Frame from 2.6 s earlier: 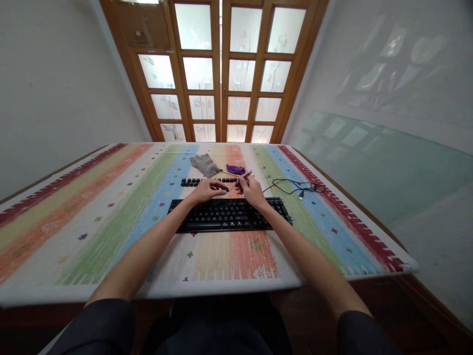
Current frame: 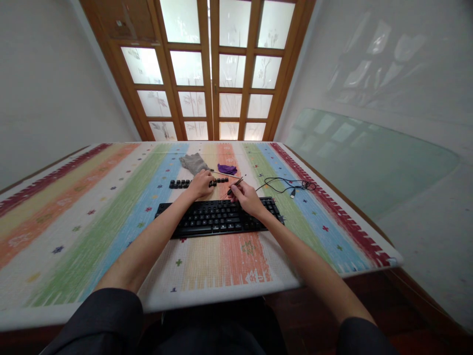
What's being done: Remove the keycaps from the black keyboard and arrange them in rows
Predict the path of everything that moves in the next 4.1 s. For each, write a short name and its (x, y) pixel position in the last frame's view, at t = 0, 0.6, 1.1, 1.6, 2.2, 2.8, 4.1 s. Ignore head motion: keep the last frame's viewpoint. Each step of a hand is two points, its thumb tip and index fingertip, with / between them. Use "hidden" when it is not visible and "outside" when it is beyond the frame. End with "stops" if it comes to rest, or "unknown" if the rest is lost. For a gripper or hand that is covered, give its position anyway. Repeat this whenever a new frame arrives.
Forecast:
thin metal prying tool: (238, 181) (236, 183) (233, 187) (231, 186) (220, 185) (227, 176) (241, 178)
black keycap: hidden hidden hidden hidden (220, 200) (215, 197) (220, 186)
left hand: (212, 186)/(215, 184) (211, 186)/(212, 185) (209, 186)/(212, 186) (212, 191)/(213, 192) (215, 203)/(219, 205) (216, 200)/(220, 196) (225, 190)/(223, 187)
right hand: (230, 185)/(231, 190) (228, 188)/(230, 193) (226, 192)/(228, 196) (224, 192)/(226, 196) (216, 189)/(220, 194) (222, 176)/(224, 183) (236, 179)/(234, 181)

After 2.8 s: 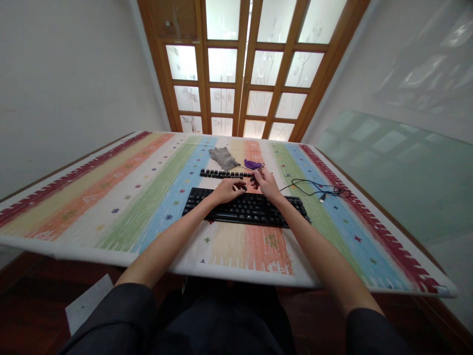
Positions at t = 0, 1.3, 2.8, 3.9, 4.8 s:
thin metal prying tool: (258, 170) (271, 174) (277, 175) (277, 177) (267, 182)
black keycap: (244, 187) (250, 178) (245, 179) stops
left hand: (243, 191)/(247, 188) (253, 183)/(250, 180) (246, 184)/(246, 186) (243, 181)/(244, 176) (247, 195)/(249, 197)
right hand: (253, 169)/(253, 176) (267, 173)/(263, 176) (273, 174)/(268, 178) (273, 174)/(268, 180) (261, 185)/(261, 188)

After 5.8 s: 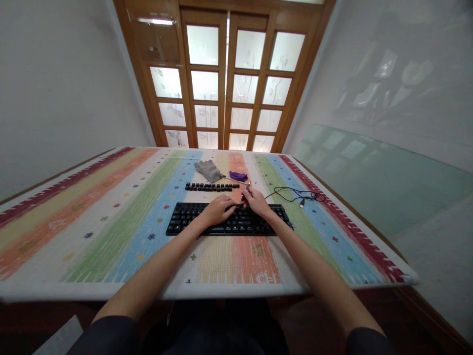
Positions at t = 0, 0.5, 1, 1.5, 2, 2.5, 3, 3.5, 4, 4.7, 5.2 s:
thin metal prying tool: (247, 188) (248, 188) (250, 188) (265, 187) (267, 185) (265, 186) (265, 188) (261, 189) (250, 204) (245, 204) (244, 205)
black keycap: (238, 206) (234, 205) (226, 192) (234, 189) stops
left hand: (235, 208)/(238, 208) (235, 207)/(233, 206) (228, 195)/(225, 194) (235, 193)/(236, 193) (235, 192)/(235, 192) (233, 190)/(234, 190) (230, 191)/(229, 190) (226, 201)/(226, 204) (243, 212)/(243, 211) stops
right hand: (241, 190)/(243, 196) (243, 191)/(242, 194) (247, 189)/(244, 192) (263, 186)/(258, 189) (263, 187)/(259, 189) (263, 187)/(259, 190) (262, 188)/(258, 191) (260, 186)/(258, 193) (246, 212)/(249, 214) (247, 211)/(246, 209) (247, 210)/(247, 209)

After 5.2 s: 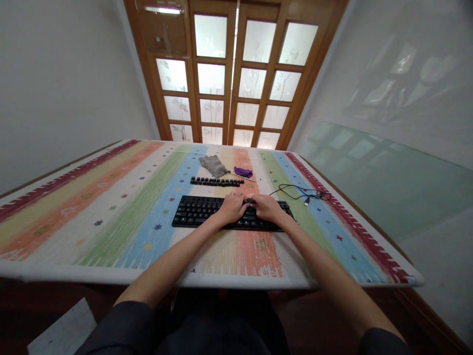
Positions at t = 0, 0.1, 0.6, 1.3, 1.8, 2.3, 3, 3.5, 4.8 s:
thin metal prying tool: (249, 200) (249, 199) (244, 195) (248, 183) (249, 183) (250, 181) (247, 183) (234, 184) (189, 188)
black keycap: hidden hidden (241, 196) (243, 185) stops
left hand: (249, 204)/(246, 205) (249, 203)/(246, 204) (240, 198)/(239, 196) (233, 201)/(232, 202) (233, 201)/(231, 203) (233, 201)/(231, 203) (232, 201)/(232, 202) (208, 196)/(209, 198) (180, 189)/(181, 202)
right hand: (252, 205)/(252, 205) (252, 205)/(252, 204) (244, 199)/(243, 198) (246, 188)/(246, 186) (247, 185)/(246, 185) (247, 183)/(246, 183) (242, 185)/(242, 190) (226, 187)/(232, 194) (181, 192)/(184, 198)

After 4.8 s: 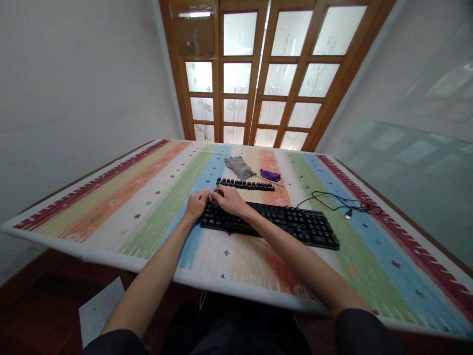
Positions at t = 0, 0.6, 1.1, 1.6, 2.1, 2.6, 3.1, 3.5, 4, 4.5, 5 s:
thin metal prying tool: (218, 190) (216, 191) (207, 196) (219, 184) (228, 180) (236, 182) (242, 187) (253, 183) (254, 182) (240, 190) (236, 192)
black keycap: hidden hidden hidden (209, 199) (214, 194) (217, 190) (212, 180) (212, 187) (215, 186) stops
left hand: (208, 190)/(209, 203) (208, 190)/(210, 201) (209, 193)/(209, 200) (208, 189)/(210, 202) (216, 194)/(215, 196) (218, 191)/(216, 190) (216, 182)/(211, 179) (212, 188)/(210, 186) (214, 189)/(214, 186) (216, 189)/(217, 187) (220, 189)/(217, 185)
right hand: (210, 193)/(212, 200) (207, 193)/(209, 200) (201, 200)/(203, 200) (212, 185)/(215, 194) (220, 181)/(220, 187) (229, 182)/(228, 187) (235, 185)/(233, 191) (245, 180)/(244, 186) (247, 179)/(246, 185) (233, 191)/(233, 197) (228, 194)/(231, 202)

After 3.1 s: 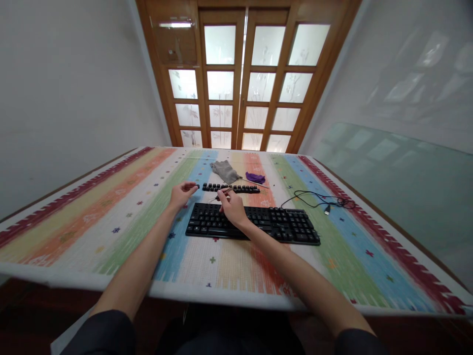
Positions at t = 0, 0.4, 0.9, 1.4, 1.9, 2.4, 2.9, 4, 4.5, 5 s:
thin metal prying tool: (225, 191) (236, 187) (237, 186) (224, 195) (220, 197) (217, 196) (216, 196) (211, 196) (202, 196) (208, 192)
left hand: (200, 188)/(196, 186) (198, 195)/(196, 193) (200, 195)/(200, 192) stops
right hand: (218, 190)/(218, 196) (228, 185)/(228, 191) (230, 184)/(230, 190) (217, 196)/(218, 202) (212, 200)/(216, 207) (210, 199)/(214, 206) (209, 200)/(213, 206) (203, 202)/(205, 206) (194, 202)/(200, 207) (201, 192)/(205, 201)

